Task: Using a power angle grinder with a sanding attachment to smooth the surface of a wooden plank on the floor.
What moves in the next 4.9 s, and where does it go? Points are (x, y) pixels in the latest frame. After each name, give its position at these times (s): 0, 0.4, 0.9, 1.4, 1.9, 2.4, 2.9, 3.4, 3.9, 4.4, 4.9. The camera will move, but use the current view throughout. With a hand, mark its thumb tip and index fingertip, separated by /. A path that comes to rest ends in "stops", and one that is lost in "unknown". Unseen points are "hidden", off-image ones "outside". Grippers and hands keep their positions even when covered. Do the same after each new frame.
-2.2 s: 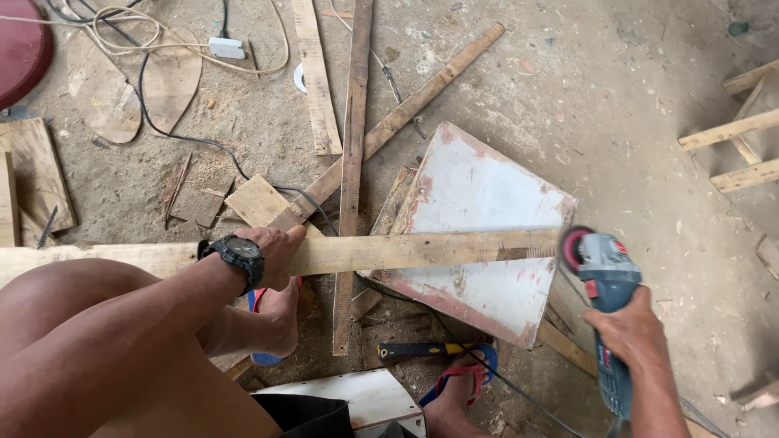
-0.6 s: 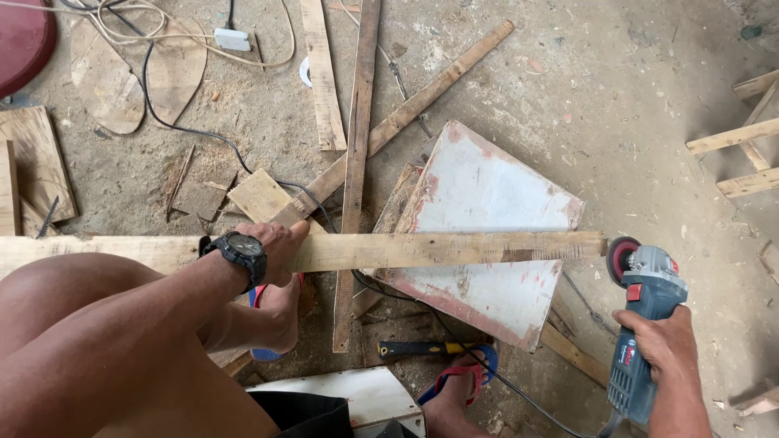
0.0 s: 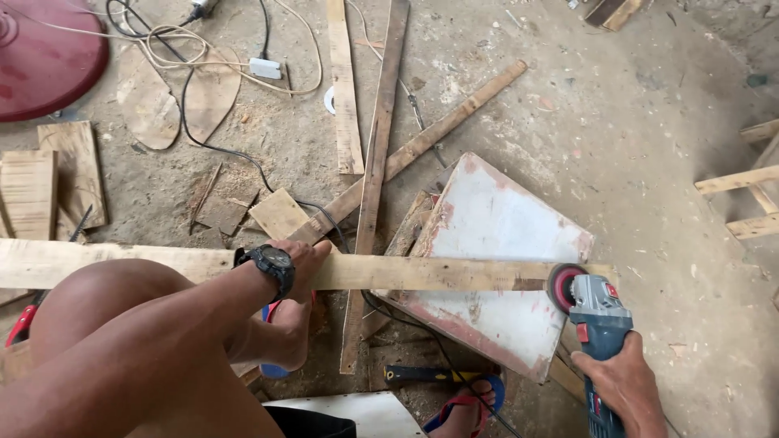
blue angle grinder with red sanding disc: (601, 326) (632, 340) (555, 322) (574, 327) (616, 333) (593, 318) (563, 322) (623, 321) (590, 314) (654, 331) (652, 318)
right hand: (578, 356)/(612, 348) (604, 369)/(643, 360) (540, 362)/(573, 335) (552, 364)/(590, 347) (592, 364)/(636, 350) (570, 352)/(607, 331) (544, 355)/(577, 328) (601, 347)/(640, 331) (566, 346)/(594, 329) (622, 351)/(666, 346) (622, 337)/(666, 335)

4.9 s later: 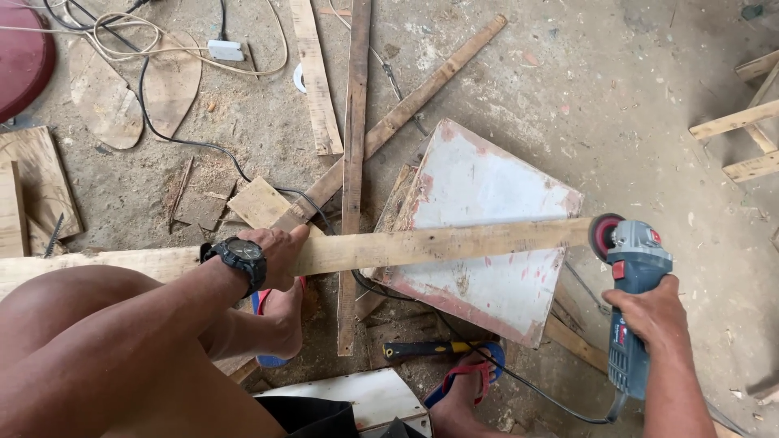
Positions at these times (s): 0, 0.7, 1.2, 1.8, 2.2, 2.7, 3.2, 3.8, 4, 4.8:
blue angle grinder with red sanding disc: (638, 273) (627, 262) (607, 260) (655, 318) (668, 394) (641, 360) (535, 315) (571, 289) (522, 292) (528, 280)
long tapered wooden plank: (319, 254) (319, 253) (320, 254) (322, 251) (340, 249) (304, 273) (300, 268) stops
left hand: (282, 276)/(293, 245) (285, 272)/(290, 244) (290, 272)/(292, 244) (282, 265)/(300, 234) (326, 260)/(321, 260) (352, 279)/(343, 263) (355, 284)/(332, 259) (320, 287)/(324, 251) stops
right hand: (608, 295)/(653, 288) (598, 287)/(638, 276) (585, 288)/(623, 270) (624, 327)/(636, 326) (670, 386)/(656, 379) (600, 372)/(643, 363) (513, 345)/(550, 330) (545, 319)/(586, 305) (506, 329)/(541, 299) (515, 318)/(549, 286)

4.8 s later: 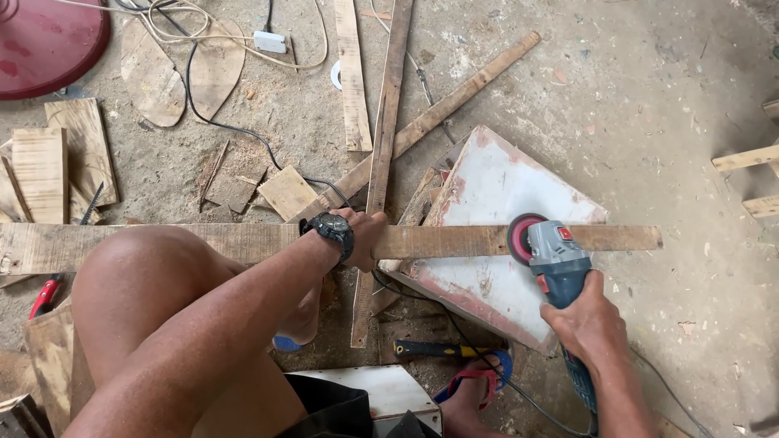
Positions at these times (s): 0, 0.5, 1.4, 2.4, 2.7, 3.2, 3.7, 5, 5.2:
blue angle grinder with red sanding disc: (562, 275) (597, 274) (560, 267) (603, 283) (590, 286) (608, 284) (572, 267) (609, 255) (598, 246)
long tapered wooden plank: (347, 243) (348, 242) (344, 241) (344, 243) (346, 242) (341, 242) (342, 241) (372, 234) (371, 234)
right hand: (547, 309)/(582, 282) (571, 303)/(613, 286) (548, 299)/(577, 280) (580, 313)/(619, 295) (573, 319)/(609, 302) (583, 311)/(625, 297) (555, 297)/(587, 280) (590, 290)/(626, 267) (581, 275)/(613, 257)

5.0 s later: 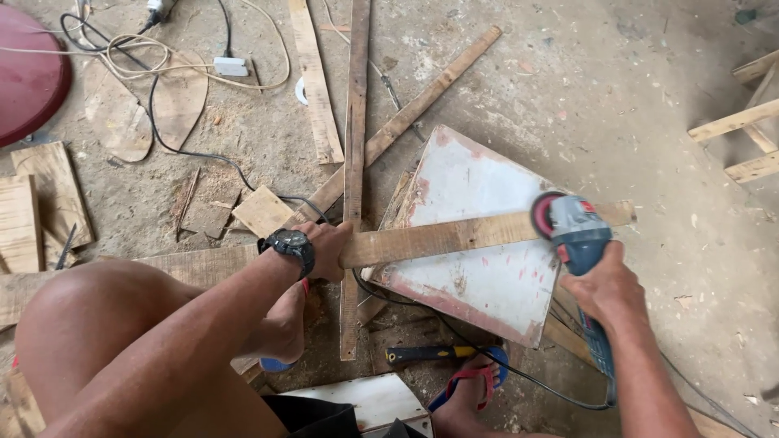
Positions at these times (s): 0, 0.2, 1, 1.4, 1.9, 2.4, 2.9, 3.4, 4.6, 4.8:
blue angle grinder with red sanding disc: (582, 246) (569, 238) (619, 267) (580, 268) (619, 269) (517, 265) (573, 253) (565, 250) (620, 317) (603, 315)
long tapered wooden plank: (346, 251) (346, 251) (347, 254) (348, 253) (345, 255) (343, 257) (346, 256) (343, 255) (295, 256) (299, 262)
left hand: (334, 275)/(339, 241) (337, 275)/(342, 236) (335, 275)/(337, 247) (334, 278)/(339, 248) (335, 280)/(340, 250) (332, 283)/(338, 249) (334, 282)/(340, 244) (330, 278)/(338, 243) (263, 267)/(261, 245) (270, 273)/(276, 252)
right hand: (568, 283)/(600, 255) (556, 269)/(587, 247) (598, 295)/(634, 276) (560, 291)/(600, 277) (593, 298)/(633, 280) (511, 300)/(537, 269) (560, 287)/(595, 262) (548, 281)/(582, 259) (592, 338)/(623, 323) (577, 334)/(607, 323)

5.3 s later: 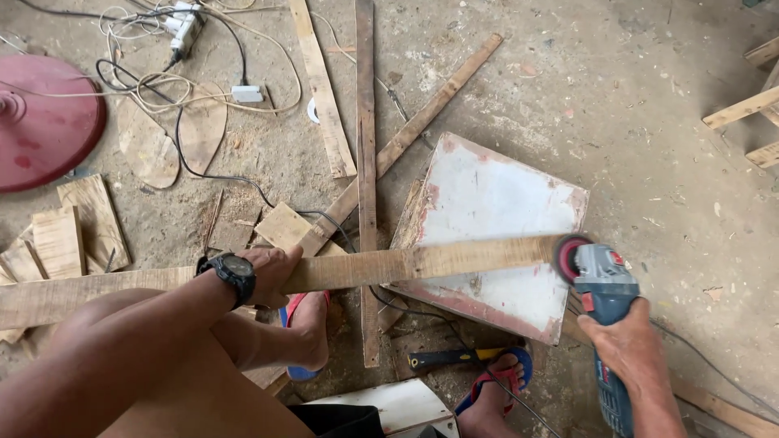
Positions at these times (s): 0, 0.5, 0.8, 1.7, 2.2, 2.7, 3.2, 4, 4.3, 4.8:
blue angle grinder with red sanding disc: (605, 298) (611, 288) (610, 282) (587, 286) (602, 293) (635, 288) (617, 285) (638, 287) (639, 284) (650, 294)
long tapered wooden plank: (314, 274) (316, 275) (314, 289) (315, 280) (315, 279) (316, 280) (313, 278) (313, 278) (315, 277) (319, 285)
right hand: (583, 319)/(621, 309) (590, 311)/(631, 303) (588, 306)/(631, 296) (567, 311)/(607, 291) (580, 318)/(620, 302) (609, 309)/(656, 303) (595, 310)/(636, 294) (610, 307)/(658, 300) (611, 302)/(660, 297) (622, 305)/(668, 308)

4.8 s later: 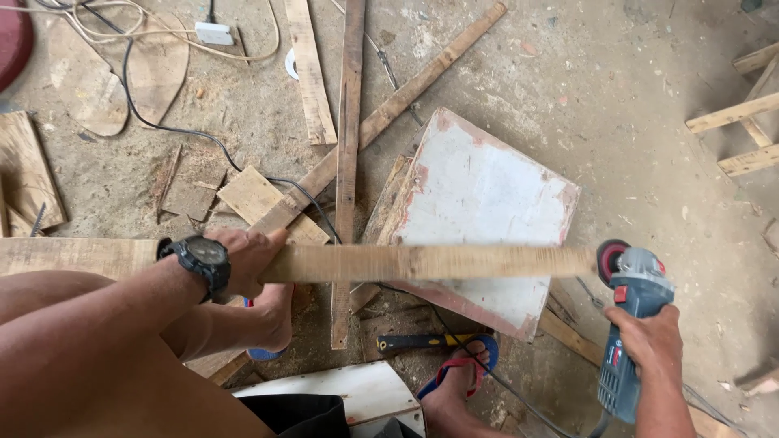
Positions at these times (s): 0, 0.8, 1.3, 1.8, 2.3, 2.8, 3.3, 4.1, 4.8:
blue angle grinder with red sanding disc: (638, 301) (624, 314) (613, 315) (609, 303) (605, 296) (615, 289) (599, 288) (623, 287) (626, 283)
right hand: (610, 309)/(651, 315) (596, 325)/(632, 331) (585, 329)/(625, 326) (583, 322)/(624, 313) (578, 316)/(620, 304) (590, 311)/(633, 301) (574, 309)/(616, 295) (594, 306)/(638, 301) (600, 302)/(641, 297)

